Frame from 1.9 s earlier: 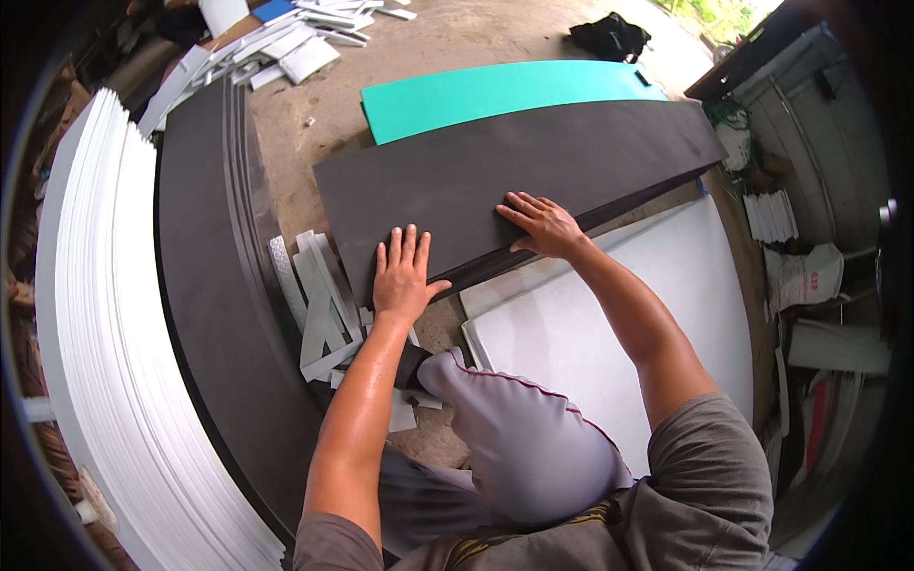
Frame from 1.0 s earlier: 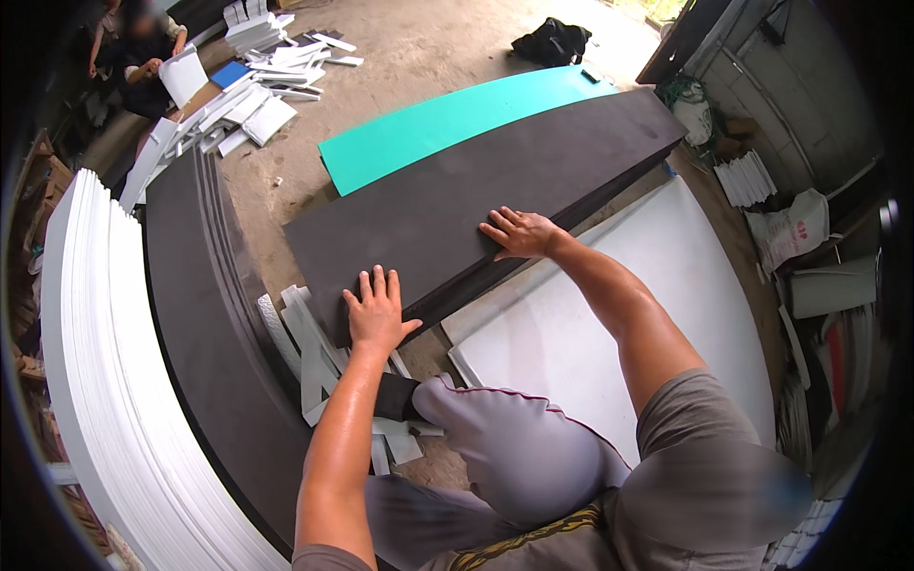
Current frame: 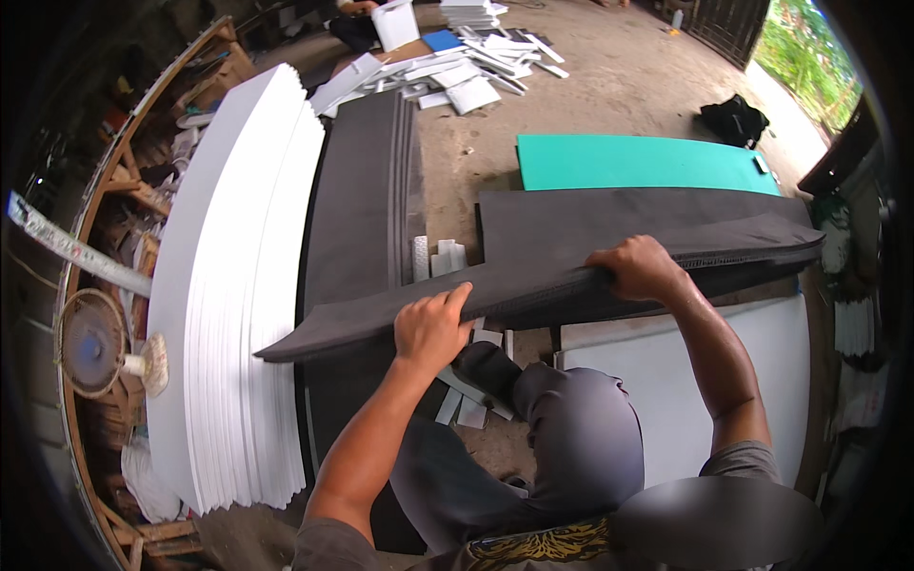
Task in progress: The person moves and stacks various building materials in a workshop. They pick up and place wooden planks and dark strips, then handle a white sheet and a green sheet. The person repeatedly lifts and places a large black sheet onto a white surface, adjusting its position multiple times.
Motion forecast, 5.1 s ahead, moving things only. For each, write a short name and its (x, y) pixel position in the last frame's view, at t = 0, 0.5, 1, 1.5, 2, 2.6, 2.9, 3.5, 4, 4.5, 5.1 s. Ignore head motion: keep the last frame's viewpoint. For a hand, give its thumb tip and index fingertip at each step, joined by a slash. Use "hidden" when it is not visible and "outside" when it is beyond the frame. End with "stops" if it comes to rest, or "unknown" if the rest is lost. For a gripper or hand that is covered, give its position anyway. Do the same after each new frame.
bundle of long black foam sheets: (550, 281) (569, 264) (567, 246) (510, 89) (362, 17) (196, 22) (155, 93) (158, 175) (178, 211) (191, 237) (207, 241)
left hand: (474, 320)/(465, 290) (479, 291)/(469, 270) (476, 269)/(469, 257) (419, 93)/(412, 88) (263, 89)/(275, 76) (142, 89)/(143, 84) (136, 175)/(132, 169) (167, 246)/(154, 236) (183, 287)/(173, 274) (190, 315)/(179, 313) (204, 298)/(195, 309)
right hand: (616, 278)/(597, 261) (707, 260)/(704, 242) (712, 237)/(705, 214) (758, 59)/(748, 55) outside outside outside (207, 66)/(176, 86) (218, 120)/(194, 140) (229, 163)/(209, 183) (242, 182)/(226, 208)

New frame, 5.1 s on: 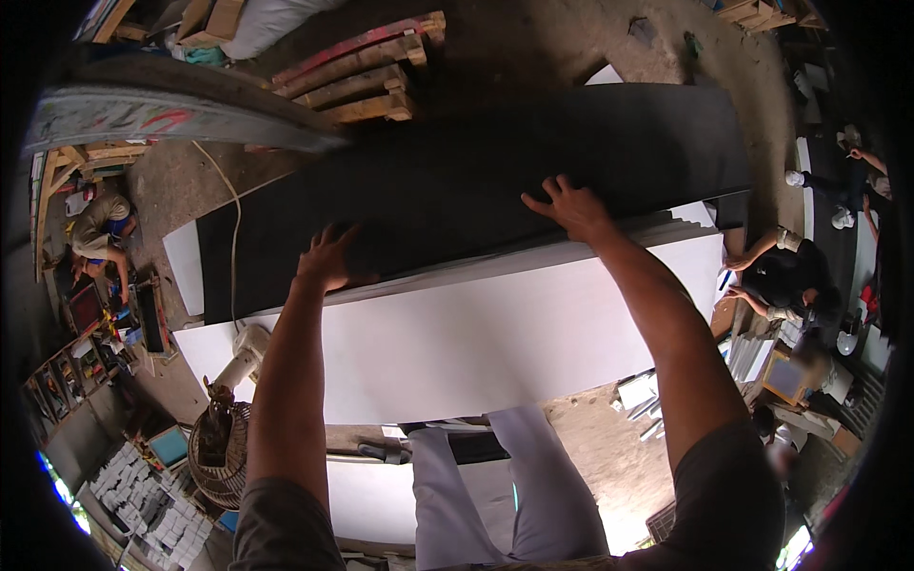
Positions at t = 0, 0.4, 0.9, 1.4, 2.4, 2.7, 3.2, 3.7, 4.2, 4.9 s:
bundle of long black foam sheets: (464, 186) (456, 180) (436, 189) (411, 196) (554, 181) (525, 178) (465, 189) (454, 191) (451, 187) (492, 214)
left hand: (372, 286)/(354, 221) (394, 275)/(359, 215) (417, 277)/(395, 203) (424, 253)/(389, 195) (415, 263)/(411, 193) (415, 263)/(400, 197) (432, 264)/(419, 196) (342, 194)/(302, 156) (358, 197)/(325, 171) (426, 289)/(391, 274)
right hand: (568, 218)/(527, 194) (562, 231)/(518, 211) (465, 259)/(437, 245) (461, 138)/(482, 114) (668, 171)/(689, 166) (673, 177)/(685, 163) (682, 173)/(688, 160) (671, 169)/(680, 160) (641, 173)/(662, 150) (538, 253)/(559, 224)

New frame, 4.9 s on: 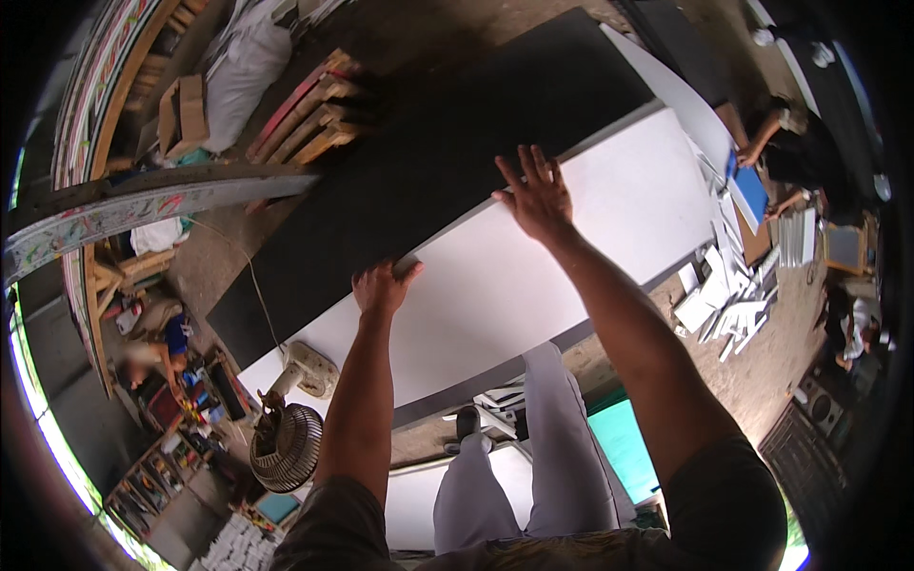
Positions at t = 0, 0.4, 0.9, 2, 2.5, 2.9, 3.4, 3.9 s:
bundle of long black foam sheets: hidden hidden (592, 505) (591, 490) (596, 512) (591, 527) (590, 519) (580, 507)
left hand: (423, 266)/(393, 266) (490, 326)/(466, 292) (508, 445)/(513, 420) (525, 461)/(554, 452) (550, 472)/(569, 468) stops
right hand: (497, 195)/(506, 163) (527, 314)/(546, 282) (525, 438)/(552, 429) (553, 465)/(566, 457) (577, 498)/(586, 493) (575, 499)/(581, 496) (582, 513)/(585, 507) (583, 516)/(587, 507)

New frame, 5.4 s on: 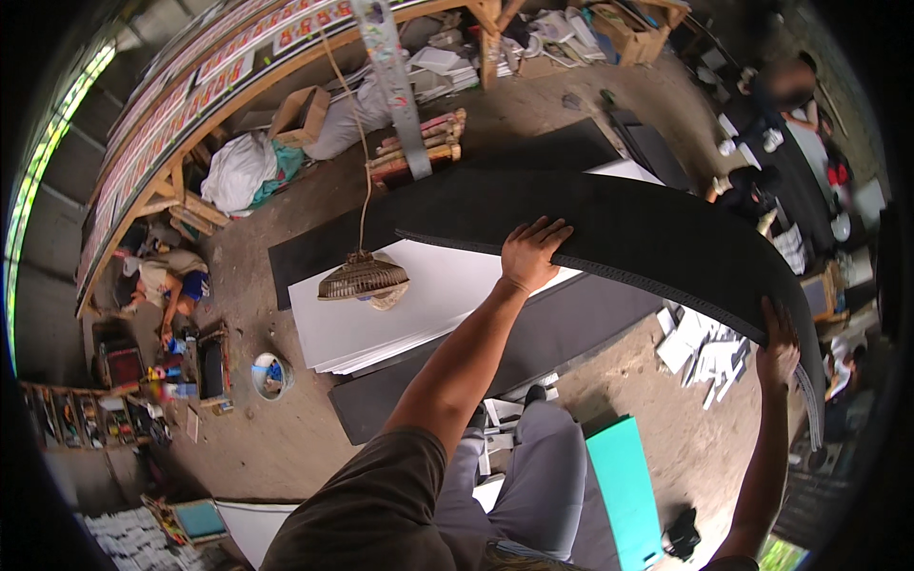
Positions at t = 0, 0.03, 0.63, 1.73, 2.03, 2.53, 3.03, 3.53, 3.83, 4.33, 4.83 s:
bundle of long black foam sheets: (650, 236) (644, 224) (530, 118) (510, 155) (488, 163) (492, 165) (513, 168) (482, 181) (470, 186) (456, 196) (450, 193)
left hand: (554, 253)/(569, 227) (551, 246)/(564, 220) (474, 203)/(474, 183) (499, 221)/(504, 191) (472, 229)/(479, 200) (444, 248)/(446, 216) (435, 253)/(442, 224) (456, 259)/(443, 226) (460, 235)/(434, 208) (452, 253)/(432, 260) (453, 254)/(434, 266)
right hand: (774, 337)/(768, 299) (776, 323)/(768, 286) (669, 152)/(635, 124) (539, 199)/(520, 190) (602, 178)/(573, 167) (570, 197)/(544, 185) (562, 201)/(530, 193) (534, 194)/(511, 178) (499, 178)/(497, 155) (485, 221)/(462, 206) (465, 246)/(446, 245)

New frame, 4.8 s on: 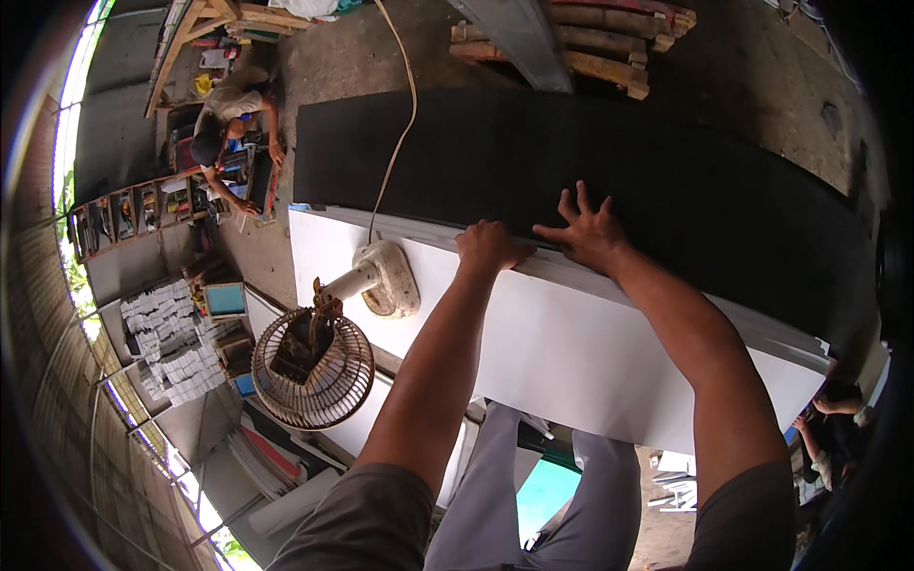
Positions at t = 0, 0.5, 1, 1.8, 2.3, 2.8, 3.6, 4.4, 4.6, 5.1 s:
bundle of long black foam sheets: (578, 178) (603, 184) (650, 204) (719, 221) (713, 218) (676, 203) (684, 216) stops
left hand: (533, 255)/(501, 247) (557, 257)/(547, 173) (550, 255)/(540, 172) (541, 255)/(540, 167) (544, 250)/(542, 168) (564, 226)/(545, 176) (569, 440)/(583, 420) (472, 464)/(489, 462) (467, 458)/(491, 464) (466, 453)/(493, 466)
right hand: (562, 246)/(539, 224) (651, 146)/(675, 106) (677, 178)/(703, 140) (813, 270)/(840, 280) (818, 274)/(838, 281) (746, 257)/(774, 247) (565, 459)/(596, 462) (468, 464)/(484, 472) (468, 465)/(484, 472) (476, 474)/(486, 475)

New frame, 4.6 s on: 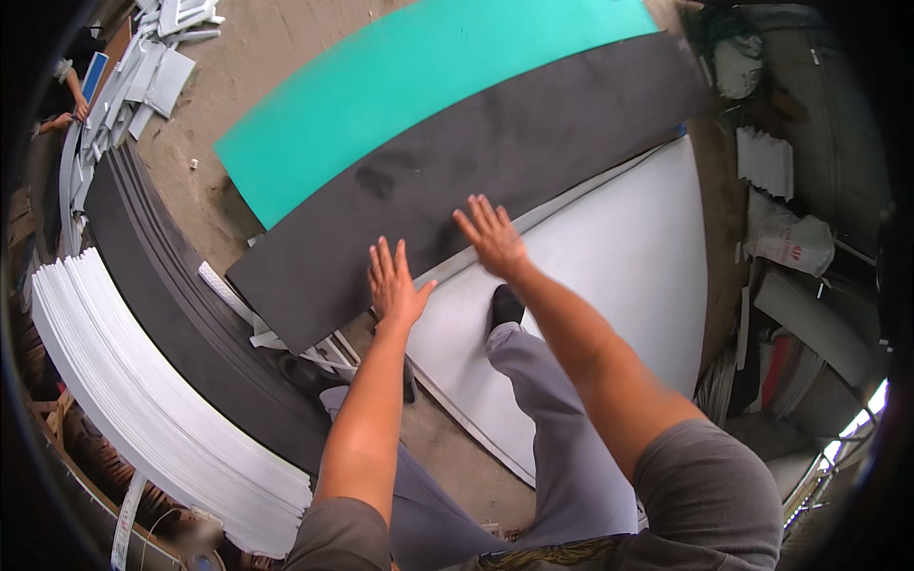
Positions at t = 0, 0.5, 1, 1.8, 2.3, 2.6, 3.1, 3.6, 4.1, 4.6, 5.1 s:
bundle of long black foam sheets: (464, 171) (478, 163) (514, 167) (509, 168) (450, 252) (399, 345) (83, 364) hidden hidden (61, 445) (83, 432)
left hand: (431, 281)/(398, 239) (446, 274)/(420, 217) (385, 294)/(385, 241) (380, 227)/(358, 194) (393, 290)/(407, 265) (322, 377)/(319, 352) (115, 439)/(95, 411) unknown
right hand: (476, 243)/(458, 209) (488, 210)/(462, 197) (497, 231)/(483, 212) (549, 168)/(537, 150) (555, 240)/(526, 218) (554, 287)/(523, 263) (62, 321)/(34, 289) unknown

